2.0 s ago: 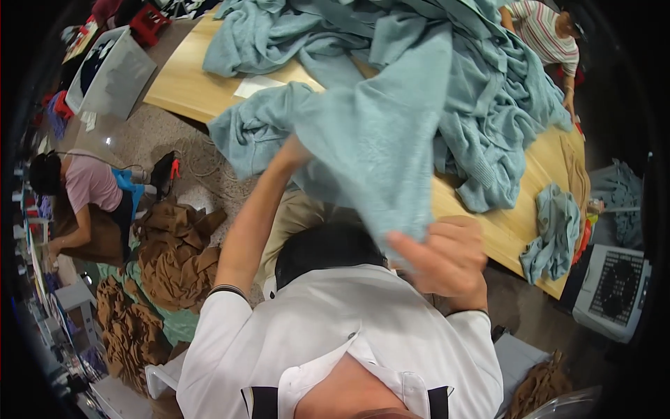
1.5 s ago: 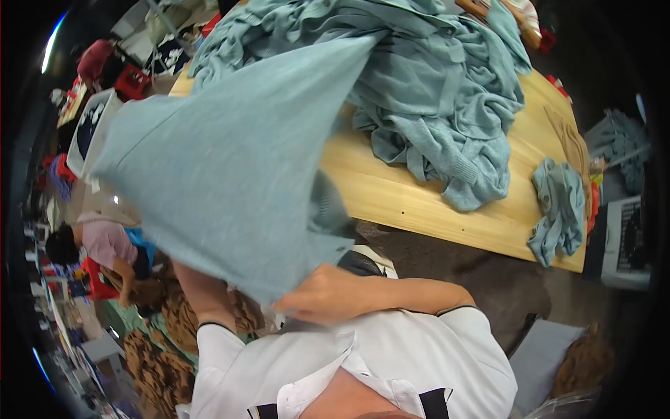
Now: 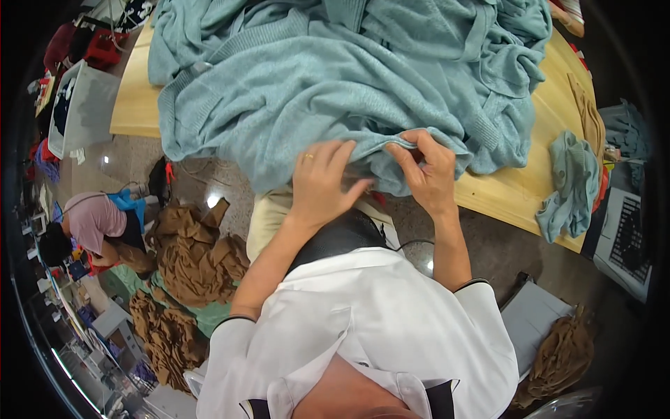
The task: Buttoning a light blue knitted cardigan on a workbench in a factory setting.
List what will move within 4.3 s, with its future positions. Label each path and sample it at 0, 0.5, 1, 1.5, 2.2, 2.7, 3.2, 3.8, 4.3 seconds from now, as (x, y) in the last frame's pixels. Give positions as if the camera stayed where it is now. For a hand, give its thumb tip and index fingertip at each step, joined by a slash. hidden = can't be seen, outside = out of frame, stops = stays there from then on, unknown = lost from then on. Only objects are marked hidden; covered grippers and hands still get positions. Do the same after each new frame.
light blue knitted cardigan: (309, 110) (308, 123) (310, 127) (315, 122) (333, 110) (333, 119) (326, 155) (339, 144) (279, 69)
left hand: (363, 175)/(352, 146) (351, 183)/(349, 159) (333, 192)/(325, 185) (269, 179)/(264, 167) (284, 170)/(282, 160) (250, 138)/(255, 120) (239, 213)/(248, 207) (238, 116)/(246, 97) (64, 131)/(71, 112)
right hand: (390, 148)/(401, 141) (418, 155)/(420, 164) (437, 132)/(444, 149) (448, 142)/(459, 135) (430, 117)/(438, 83) (401, 171)/(393, 152) (435, 160)/(423, 121) (430, 135)/(431, 114) (504, 105)/(526, 61)

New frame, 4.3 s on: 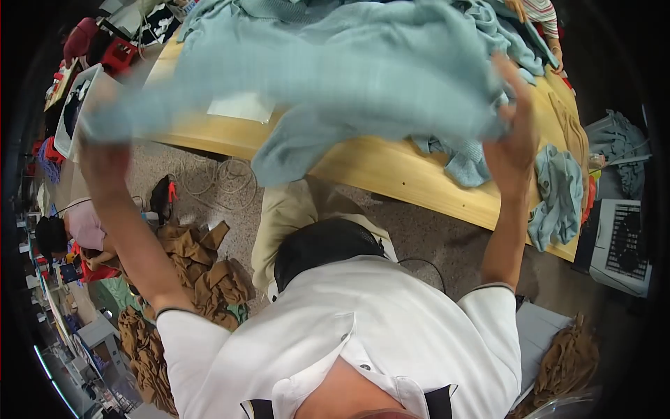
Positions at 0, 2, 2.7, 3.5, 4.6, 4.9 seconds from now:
light blue knitted cardigan: (314, 79) (374, 138) (373, 148) (377, 142) (372, 155) (372, 154)
left hand: (103, 104)/(111, 91) (379, 27)/(378, 26) (387, 71)/(390, 67) (291, 91)/(279, 82) (254, 146)/(265, 123) (248, 149)/(263, 126)
right hand: (481, 112)/(491, 72) (429, 195)/(439, 173) (430, 102)/(425, 87) (505, 108)/(506, 95) (493, 139)/(498, 124) (412, 209)/(416, 196)

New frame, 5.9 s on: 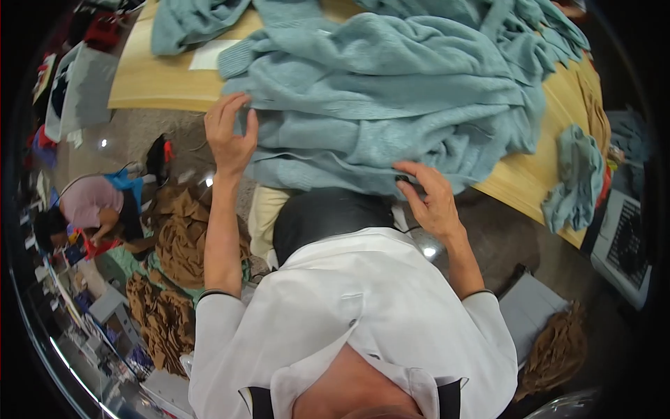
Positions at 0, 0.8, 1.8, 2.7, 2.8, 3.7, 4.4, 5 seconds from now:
light blue knitted cardigan: (377, 105) (392, 99) (389, 97) (387, 99) (387, 98) (379, 98) stops
left hand: (249, 111)/(248, 97) (387, 107)/(387, 99) (392, 116)/(395, 113) (385, 120)/(385, 113) (385, 120)/(386, 115) (340, 105)/(347, 94) (342, 107)/(342, 106) (342, 119)/(344, 109)
right hand: (403, 185)/(400, 169) (399, 139)/(398, 126) (403, 133)/(402, 122) (396, 127)/(399, 130) (399, 127)/(401, 128) (361, 144)/(358, 131) (354, 119)/(348, 108) (358, 119)/(357, 118)

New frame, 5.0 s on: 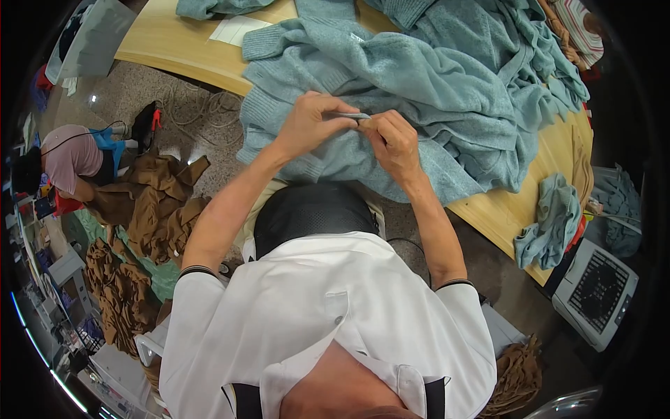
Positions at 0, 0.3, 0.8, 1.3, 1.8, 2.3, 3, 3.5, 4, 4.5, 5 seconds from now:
left hand: (350, 124)/(354, 115) (354, 120)/(356, 113) (307, 106)/(310, 96) (313, 103)/(315, 89) (311, 93)/(317, 85) (314, 94)/(315, 99) (315, 122)/(318, 109) (312, 117)/(318, 103) (314, 116)/(316, 103) (313, 114)/(317, 101) (311, 103)/(314, 98)
right hand: (366, 128)/(366, 127) (363, 130)/(360, 129) (386, 117)/(384, 109) (332, 149)/(325, 139) (323, 143)/(321, 133) (325, 112)/(322, 107) (326, 118)/(325, 114) (325, 117)/(323, 112) (323, 115)/(325, 98) (324, 121)/(324, 104) (324, 119)/(320, 112)

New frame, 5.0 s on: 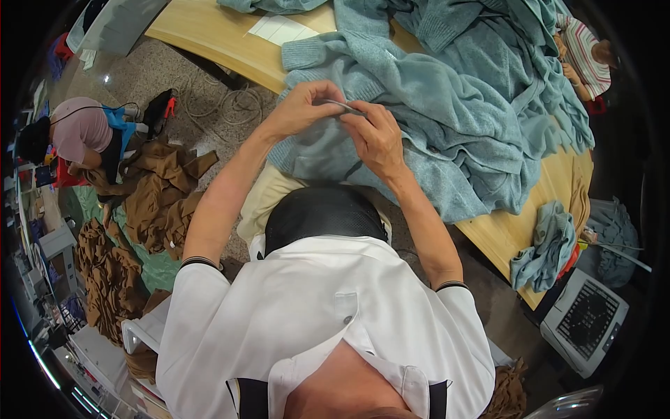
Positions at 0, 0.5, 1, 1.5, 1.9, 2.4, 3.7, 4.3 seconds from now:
light blue knitted cardigan: (414, 128) (412, 126) (410, 125) (411, 123) (410, 126) (405, 123) (404, 121) (394, 123)
left hand: (340, 109)/(342, 105) (338, 111)/(344, 107) (339, 117)/(347, 110) (338, 124)/(342, 111) (336, 125)/(339, 109) (336, 122)/(337, 113) (304, 88)/(311, 78) (307, 101)/(310, 98)
right hand: (351, 126)/(348, 119) (353, 122)/(353, 115) (352, 122)/(351, 116) (351, 125)/(348, 115) (351, 125)/(351, 113) (353, 123)/(354, 115) (308, 135)/(308, 132) (321, 118)/(316, 108)

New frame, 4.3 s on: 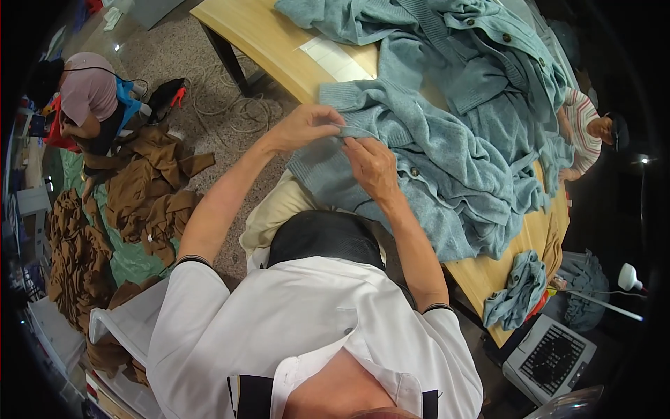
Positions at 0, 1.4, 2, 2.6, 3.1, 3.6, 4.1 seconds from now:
light blue knitted cardigan: (414, 170) (422, 169) (418, 171) (429, 173) (408, 189) (545, 305) (517, 281)
left hand: (341, 132)/(343, 129) (331, 149)/(338, 136) (330, 142)/(335, 128) (325, 141)/(332, 136) (311, 133)/(324, 117) (306, 135)/(307, 109) (321, 148)/(325, 121)
right hand: (348, 150)/(348, 140) (344, 150)/(345, 148) (345, 146)/(347, 145) (351, 176)/(361, 149) (379, 179)/(391, 179) (567, 299)/(574, 283) (495, 292)/(513, 293)

